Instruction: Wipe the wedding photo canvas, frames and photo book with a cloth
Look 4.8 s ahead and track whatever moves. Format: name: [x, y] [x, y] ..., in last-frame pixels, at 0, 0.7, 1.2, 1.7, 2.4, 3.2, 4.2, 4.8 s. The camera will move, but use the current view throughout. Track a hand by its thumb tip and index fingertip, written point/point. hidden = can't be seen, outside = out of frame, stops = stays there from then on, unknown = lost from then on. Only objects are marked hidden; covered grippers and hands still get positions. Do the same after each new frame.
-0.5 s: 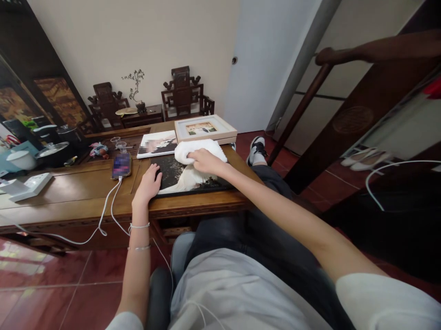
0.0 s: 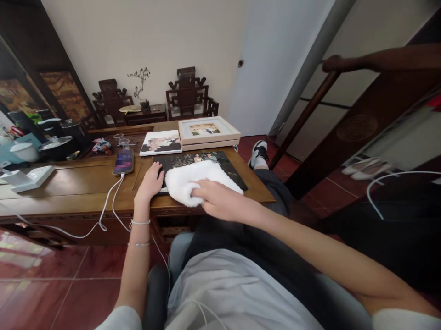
white fluffy cloth: [198, 182] [181, 172] [179, 158] [302, 82] [301, 121] [263, 144] [260, 125] [226, 177]
large wedding photo canvas with white back and stand: [200, 172] [199, 172] [198, 170] [229, 98] [190, 161] [193, 174] stops
left hand: [163, 171]/[165, 164] [145, 155]/[146, 148] [116, 149]/[116, 132] unknown
right hand: [206, 200]/[192, 205] [181, 191]/[172, 191] [178, 180]/[167, 179] [255, 107]/[267, 94] [288, 129]/[307, 117] [263, 154]/[266, 148] [254, 151]/[242, 142] [247, 196]/[222, 195]

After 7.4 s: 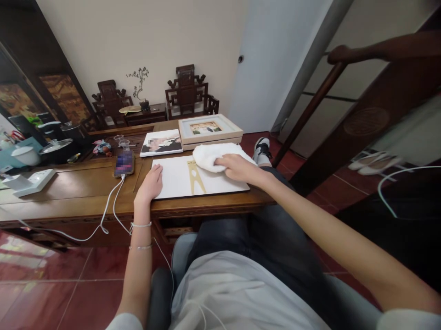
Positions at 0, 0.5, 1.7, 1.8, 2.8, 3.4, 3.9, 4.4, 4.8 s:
white fluffy cloth: [219, 155] [224, 169] [209, 153] [206, 154] [196, 158] [190, 173] [189, 180] [186, 159] [188, 186]
left hand: [161, 173]/[165, 167] [161, 174]/[164, 167] [161, 174]/[164, 167] [161, 174]/[164, 167] [162, 174]/[165, 167] [161, 174]/[166, 167] [161, 174]/[165, 168] [160, 166]/[164, 162] [157, 163]/[161, 160]
right hand: [229, 169]/[213, 168] [242, 184]/[223, 185] [210, 166]/[193, 163] [206, 166]/[191, 166] [195, 171]/[183, 173] [192, 185]/[179, 188] [192, 197]/[177, 201] [180, 175]/[170, 175] [196, 203]/[182, 214]

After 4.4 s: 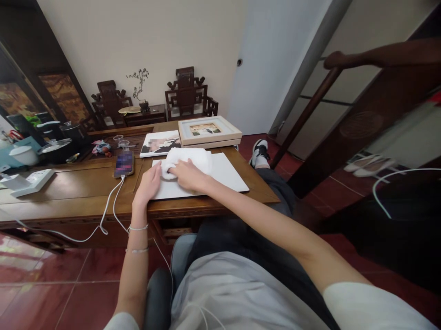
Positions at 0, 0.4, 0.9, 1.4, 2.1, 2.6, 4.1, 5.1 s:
white fluffy cloth: [187, 160] [188, 187] [178, 159] [184, 156] [238, 183] [211, 149] [236, 188] [233, 183]
left hand: [161, 166]/[165, 163] [158, 163]/[162, 161] [163, 176]/[167, 169] stops
right hand: [181, 176]/[170, 176] [196, 204]/[183, 215] [170, 161]/[168, 165] [189, 157]/[182, 160] [265, 204]/[246, 209] [222, 156]/[210, 157] [268, 207]/[254, 214] [259, 202]/[240, 209]

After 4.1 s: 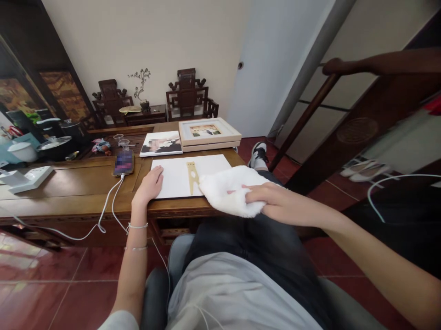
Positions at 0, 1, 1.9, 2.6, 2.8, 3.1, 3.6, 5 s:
white fluffy cloth: [234, 189] [231, 184] [219, 180] [204, 157] [206, 170] [210, 190] [195, 158] [191, 183]
right hand: [265, 209]/[252, 215] [257, 203]/[237, 210] [223, 201]/[200, 199] [199, 167]/[186, 169] [206, 185]/[188, 186] [229, 212]/[201, 219] [190, 170]/[180, 171] [204, 202]/[184, 209]

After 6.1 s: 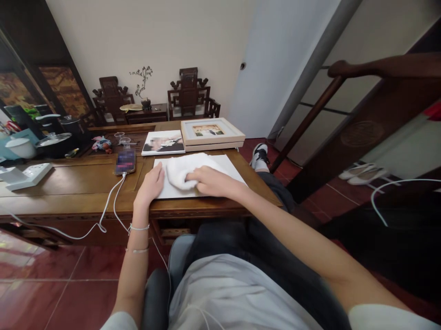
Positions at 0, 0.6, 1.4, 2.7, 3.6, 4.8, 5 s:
white fluffy cloth: [192, 171] [177, 155] [231, 179] [214, 159] [225, 175] [194, 159] [192, 157]
right hand: [201, 184]/[185, 187] [169, 156]/[168, 162] [259, 194]/[253, 201] [224, 168]/[211, 170] [245, 191]/[224, 194] [193, 173]/[179, 174] [188, 171]/[176, 171]

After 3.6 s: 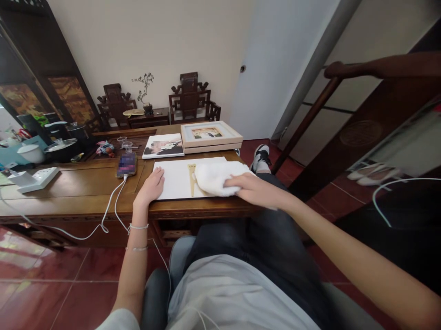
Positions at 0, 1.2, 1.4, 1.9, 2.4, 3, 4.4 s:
white fluffy cloth: [220, 176] [192, 162] [190, 160] [191, 186] [181, 163] [189, 166] [229, 176]
left hand: [164, 177]/[166, 170] [164, 178]/[167, 170] [164, 178]/[167, 170] [163, 178]/[167, 171] [159, 167]/[164, 165] [166, 175]/[169, 172] [166, 177]/[168, 171]
right hand: [240, 192]/[220, 195] [191, 175]/[178, 176] [186, 173]/[175, 173] [200, 205]/[182, 208] [173, 178]/[165, 179] [194, 177]/[183, 182] [249, 194]/[232, 195]

